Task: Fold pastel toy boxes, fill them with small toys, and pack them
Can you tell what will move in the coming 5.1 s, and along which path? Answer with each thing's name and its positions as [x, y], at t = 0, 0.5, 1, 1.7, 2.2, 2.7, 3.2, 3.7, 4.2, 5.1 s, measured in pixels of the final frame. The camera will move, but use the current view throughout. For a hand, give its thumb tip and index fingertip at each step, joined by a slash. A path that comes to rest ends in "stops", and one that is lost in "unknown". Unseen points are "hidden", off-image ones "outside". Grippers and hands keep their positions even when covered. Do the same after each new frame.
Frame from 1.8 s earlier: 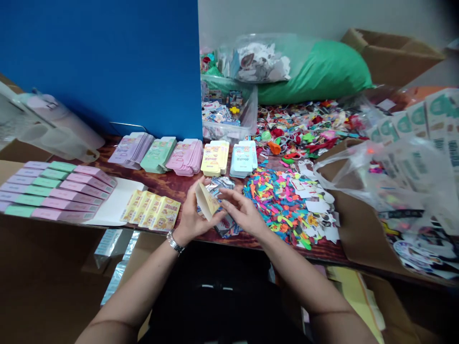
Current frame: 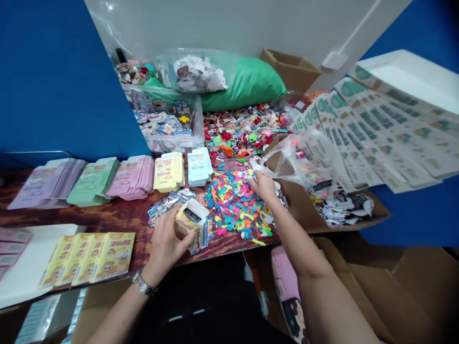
yellow toy box: [190, 219] [193, 218] [205, 211] [203, 209] [201, 212] [204, 210] [203, 205] [202, 213] [197, 206] [182, 208]
dark printed card packet: [192, 216] [195, 214] [208, 208] [205, 206] [204, 208] [206, 207] [206, 201] [205, 209] [199, 202] [184, 205]
small white paper piece: [250, 176] [249, 178] [234, 190] hidden hidden hidden hidden hidden hidden hidden
small keychain toy: hidden hidden hidden hidden hidden hidden [231, 135] [230, 136] [216, 149] hidden
left hand: [193, 228]/[181, 205] [196, 227]/[185, 205] [205, 222]/[197, 199] [207, 219]/[195, 196] [203, 219]/[192, 196] [205, 218]/[195, 194] [208, 215]/[195, 191] [206, 222]/[195, 195] [202, 214]/[190, 196] [191, 218]/[162, 192]
right hand: [249, 178]/[254, 173] [247, 179]/[247, 179] [231, 193]/[238, 198] [218, 179]/[214, 177] [219, 156]/[220, 148] [221, 152]/[222, 152] [230, 136]/[233, 143] [232, 134]/[233, 140] [218, 146]/[220, 153] [197, 200]/[186, 197]

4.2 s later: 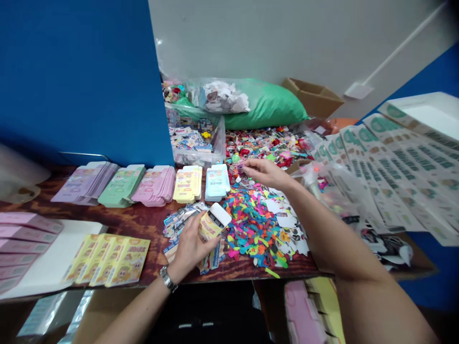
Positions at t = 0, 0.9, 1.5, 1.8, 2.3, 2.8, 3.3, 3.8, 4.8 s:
yellow toy box: [213, 224] [202, 223] [203, 237] [202, 233] [184, 247] [144, 247] [139, 247] [141, 260] [141, 260]
yellow toy box: hidden hidden hidden hidden [181, 187] [181, 187] [184, 185] [182, 224] [200, 239]
dark printed card packet: [216, 220] [202, 221] hidden hidden hidden hidden hidden hidden hidden
left hand: [218, 233]/[207, 212] [207, 236]/[185, 206] [208, 245]/[198, 223] [208, 243]/[192, 214] [185, 260]/[171, 226] [142, 263]/[141, 242] [153, 250]/[147, 229] [200, 227]/[170, 203] [204, 244]/[198, 226]
right hand: [243, 169]/[243, 174] [219, 220]/[208, 216] [210, 234]/[202, 228] [209, 232]/[202, 229] [191, 252]/[178, 239] [179, 209]/[172, 202] [186, 186]/[181, 167] [190, 215]/[185, 205] [214, 227]/[206, 221]

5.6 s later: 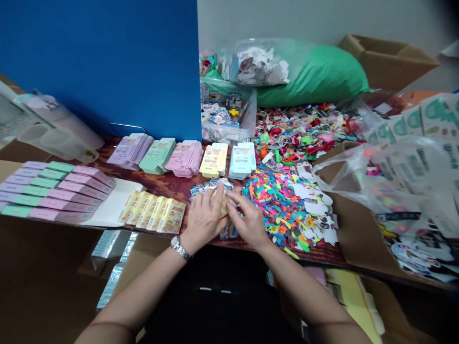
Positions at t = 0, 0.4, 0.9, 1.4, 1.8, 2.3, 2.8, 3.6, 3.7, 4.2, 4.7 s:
yellow toy box: [223, 205] [207, 207] [212, 202] [223, 208] [219, 203] [233, 206] [239, 208] [246, 208] [246, 208] [249, 203] [248, 204]
blue printed card packet: hidden hidden [232, 211] [241, 198] [247, 189] [239, 201] [236, 207] [245, 207] [245, 206] hidden hidden
small white paper piece: hidden hidden hidden hidden hidden hidden [301, 190] [284, 190] [282, 196] [281, 191] [254, 198]
small pink and orange toy: hidden hidden hidden hidden hidden hidden hidden hidden hidden [287, 191] [275, 194]
left hand: [225, 212]/[219, 184] [226, 215]/[211, 185] [222, 219]/[209, 187] [228, 227]/[222, 197] [224, 214]/[212, 193] [237, 217]/[225, 196] [239, 220]/[230, 197] [244, 220]/[236, 196] [244, 221]/[238, 196] [242, 215]/[239, 191] [241, 216]/[241, 192]
right hand: [232, 204]/[228, 191] [227, 210]/[224, 196] [244, 205]/[239, 198] [243, 196]/[239, 197] [267, 192]/[264, 187] [247, 212]/[241, 206] [305, 195]/[307, 193] [288, 192]/[288, 195] [285, 195]/[286, 194] [287, 190]/[283, 193] [253, 207]/[254, 212]

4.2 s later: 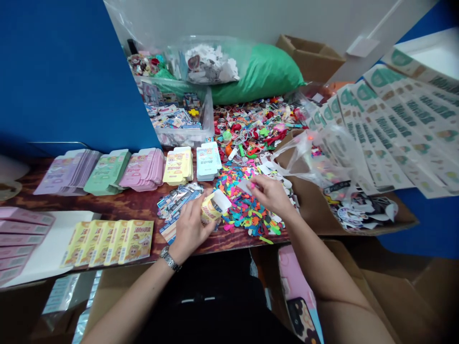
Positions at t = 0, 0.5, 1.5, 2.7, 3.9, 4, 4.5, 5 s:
yellow toy box: [214, 206] [214, 208] [213, 199] [193, 208] [187, 218] [188, 218] [187, 219] [188, 222]
small white paper piece: [245, 186] [222, 199] hidden hidden hidden hidden hidden hidden
small pink and orange toy: [250, 185] [240, 191] [218, 202] hidden hidden hidden hidden hidden
small dark red toy: hidden hidden [245, 155] [198, 198] hidden hidden hidden hidden
left hand: [213, 218]/[205, 195] [212, 219]/[207, 195] [215, 214]/[205, 189] [204, 213]/[190, 193] [203, 222]/[180, 194] [203, 223]/[179, 195] [201, 222]/[177, 197] [198, 225]/[181, 200]
right hand: [249, 184]/[248, 187] [222, 207]/[224, 212] [242, 158]/[245, 155] [200, 201]/[193, 190] [201, 212]/[194, 207] [200, 212]/[194, 206] [203, 219]/[187, 210] [200, 225]/[192, 205]

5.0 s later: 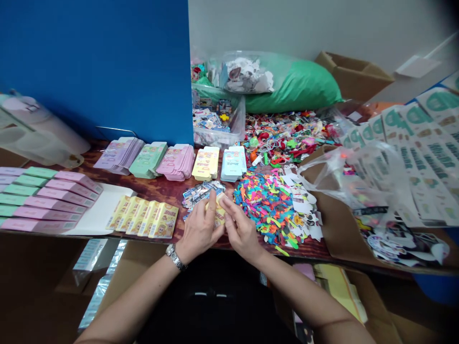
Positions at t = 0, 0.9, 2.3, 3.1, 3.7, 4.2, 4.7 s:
yellow toy box: [166, 221] [166, 221] [163, 208] [78, 193] [88, 189] stops
yellow toy box: [221, 209] [176, 215] [172, 203] [87, 186] [95, 181] stops
row of yellow toy boxes: [135, 216] [135, 216] [145, 218] [64, 207] [68, 210] stops
light blue toy box: hidden [234, 161] [234, 161] [234, 161] [234, 161] [233, 163] [229, 184]
left hand: [222, 218]/[214, 190] [177, 230]/[175, 209] [149, 235]/[143, 216] [82, 224]/[62, 210] unknown
right hand: [227, 217]/[223, 197] [201, 216]/[195, 205] [171, 221]/[162, 209] [90, 197]/[82, 180] [159, 177]/[151, 159] [230, 171]/[226, 149] [230, 169]/[226, 160]

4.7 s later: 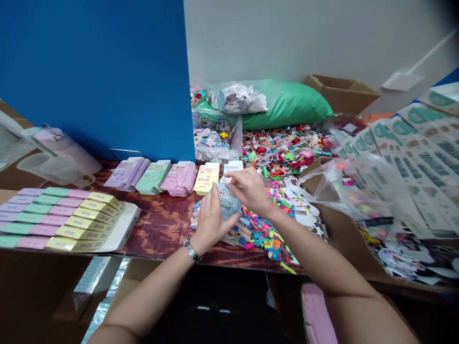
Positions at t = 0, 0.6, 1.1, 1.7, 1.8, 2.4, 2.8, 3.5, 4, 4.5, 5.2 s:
light blue toy box: [228, 199] [222, 214] [221, 223] [216, 229] [218, 219] [205, 223] [205, 219] [219, 223] [225, 226] stops
blue and orange card packet: hidden hidden hidden [228, 214] [228, 214] [228, 214] [237, 199] [227, 221] [227, 225] stops
small white paper piece: hidden hidden hidden hidden hidden hidden hidden hidden [301, 218] [297, 201] [269, 226]
left hand: [239, 213]/[216, 183] [225, 226]/[209, 199] [223, 232]/[218, 207] [220, 232]/[212, 203] [223, 236]/[211, 204] [214, 239]/[201, 207] [211, 231]/[199, 211] [223, 232]/[214, 211] [228, 237]/[219, 213] stops
right hand: [227, 184]/[224, 177] [230, 222]/[225, 213] [227, 216]/[223, 212] [224, 229]/[219, 213] [232, 216]/[230, 204] [231, 218]/[236, 200] [253, 202]/[252, 192] [245, 221]/[237, 213] [305, 217]/[309, 209] [308, 202]/[303, 199] [274, 222]/[272, 218]

